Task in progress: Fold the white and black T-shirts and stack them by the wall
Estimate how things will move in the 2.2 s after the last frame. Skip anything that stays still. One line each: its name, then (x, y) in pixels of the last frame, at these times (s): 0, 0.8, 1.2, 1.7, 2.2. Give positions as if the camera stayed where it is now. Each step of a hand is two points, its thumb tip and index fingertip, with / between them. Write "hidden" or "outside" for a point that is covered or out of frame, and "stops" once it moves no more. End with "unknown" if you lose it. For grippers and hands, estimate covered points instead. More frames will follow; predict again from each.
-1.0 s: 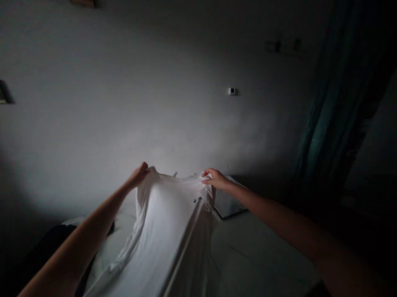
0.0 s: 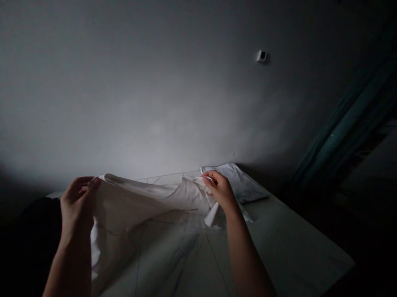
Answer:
white T-shirt with small black logo: (143, 206) (176, 224) (177, 222) (177, 225) (168, 238)
left hand: (106, 180)/(100, 181) (176, 210)/(168, 207) (174, 209)/(169, 208) (174, 207)/(170, 204) (160, 197)/(155, 198)
right hand: (201, 180)/(202, 179) (193, 191)/(189, 192) (183, 199)/(183, 198) (178, 201)/(174, 201) (164, 230)/(158, 220)

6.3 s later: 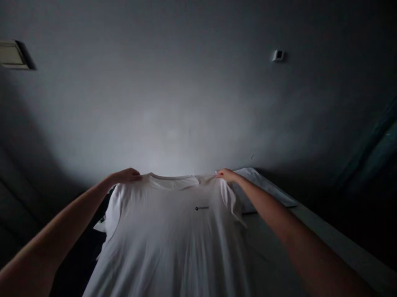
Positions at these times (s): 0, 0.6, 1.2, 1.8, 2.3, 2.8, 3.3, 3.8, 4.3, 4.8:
white T-shirt with small black logo: (171, 243) (177, 237) (180, 226) (177, 236) (178, 253) (178, 253) (185, 251) (187, 247) (181, 246) (181, 246)
right hand: (215, 177)/(221, 180) (210, 181)/(211, 181) (208, 176)/(210, 176) (189, 187)/(193, 185) (206, 205)/(208, 196) (222, 232)/(220, 222) (244, 237)/(246, 237) (252, 236)/(256, 238) (197, 237)/(196, 222) (194, 214)/(194, 204)

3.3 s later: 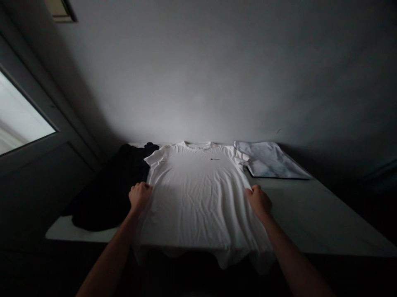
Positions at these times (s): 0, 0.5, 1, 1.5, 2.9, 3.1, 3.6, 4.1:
white T-shirt with small black logo: (198, 194) (199, 194) (193, 194) (193, 194) (193, 194) (193, 194) (193, 194) (188, 188)
left hand: (149, 186)/(147, 188) (142, 186)/(143, 186) (182, 182)/(181, 173) (183, 168)/(182, 162) (178, 148)/(176, 144) (190, 152)/(189, 147) (205, 155)/(205, 149) (217, 153)/(217, 149)
right hand: (249, 190)/(251, 190) (256, 190)/(259, 193) (210, 184)/(210, 175) (209, 170)/(210, 164) (209, 148)/(212, 144) (203, 152)/(205, 148) (206, 149)/(208, 144) (233, 147)/(232, 148)

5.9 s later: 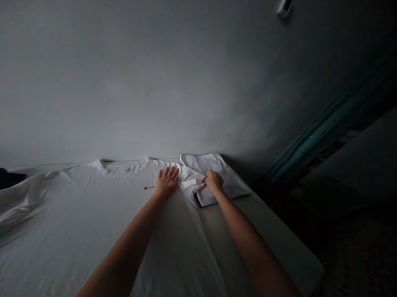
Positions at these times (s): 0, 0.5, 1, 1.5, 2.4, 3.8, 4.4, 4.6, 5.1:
white T-shirt with small black logo: (112, 231) (109, 233) (110, 232) (103, 238) (106, 232) (113, 238) stops
left hand: (177, 177)/(178, 170) (177, 178)/(178, 170) (178, 178)/(179, 169) (178, 177)/(179, 169) (178, 177)/(178, 170) (198, 195)/(197, 192) stops
right hand: (206, 177)/(205, 175) (204, 174)/(199, 174) (200, 182)/(202, 181) (195, 183)/(197, 185) (205, 178)/(199, 171) (199, 181)/(194, 176) (201, 173)/(195, 171) (201, 175)/(196, 174) (205, 172)/(199, 172)

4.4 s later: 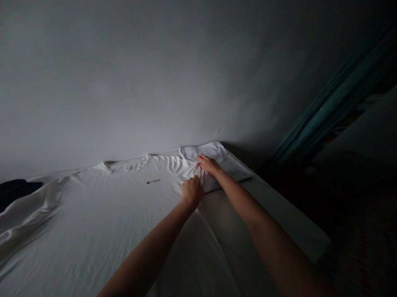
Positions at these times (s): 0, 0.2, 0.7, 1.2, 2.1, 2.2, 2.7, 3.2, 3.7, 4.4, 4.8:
white T-shirt with small black logo: (121, 229) (121, 228) (120, 228) (122, 230) (122, 222) (120, 220) (121, 220) (121, 235) (125, 231) (119, 232) (119, 232)
left hand: (196, 185)/(196, 181) (196, 184)/(196, 180) (196, 183)/(197, 182) (198, 186)/(201, 185) (173, 157)/(171, 155) (171, 156)/(169, 154) (173, 155)/(171, 153) (168, 175)/(172, 168) (195, 174)/(202, 176) (199, 173)/(200, 176) (201, 174)/(201, 176)
right hand: (201, 163)/(195, 161) (201, 165)/(196, 165) (204, 161)/(199, 162) (202, 163)/(200, 164) (192, 159)/(198, 161) (193, 158)/(199, 160) (197, 155)/(196, 156) (202, 173)/(202, 172) (197, 180)/(202, 180) (200, 182)/(199, 178) (203, 186)/(198, 180)

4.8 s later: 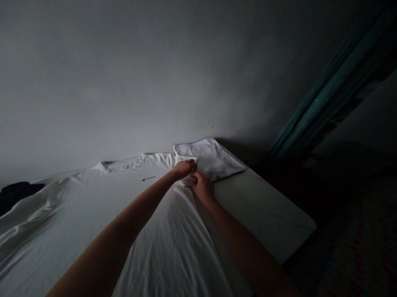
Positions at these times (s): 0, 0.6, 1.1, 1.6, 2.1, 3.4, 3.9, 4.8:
white T-shirt with small black logo: (118, 227) (122, 225) (122, 225) (129, 231) (128, 227) (129, 235) stops
left hand: (194, 170)/(195, 172) (198, 194)/(197, 180) (190, 200)/(198, 192) (26, 209)/(26, 203) (24, 208)/(23, 207) (23, 221)/(40, 209) (10, 252)/(31, 229) outside
right hand: (196, 181)/(191, 176) (201, 168)/(199, 165) (181, 169)/(180, 163) (146, 166)/(146, 166) (83, 178)/(87, 176) (29, 227)/(51, 205) outside outside/(158, 261)

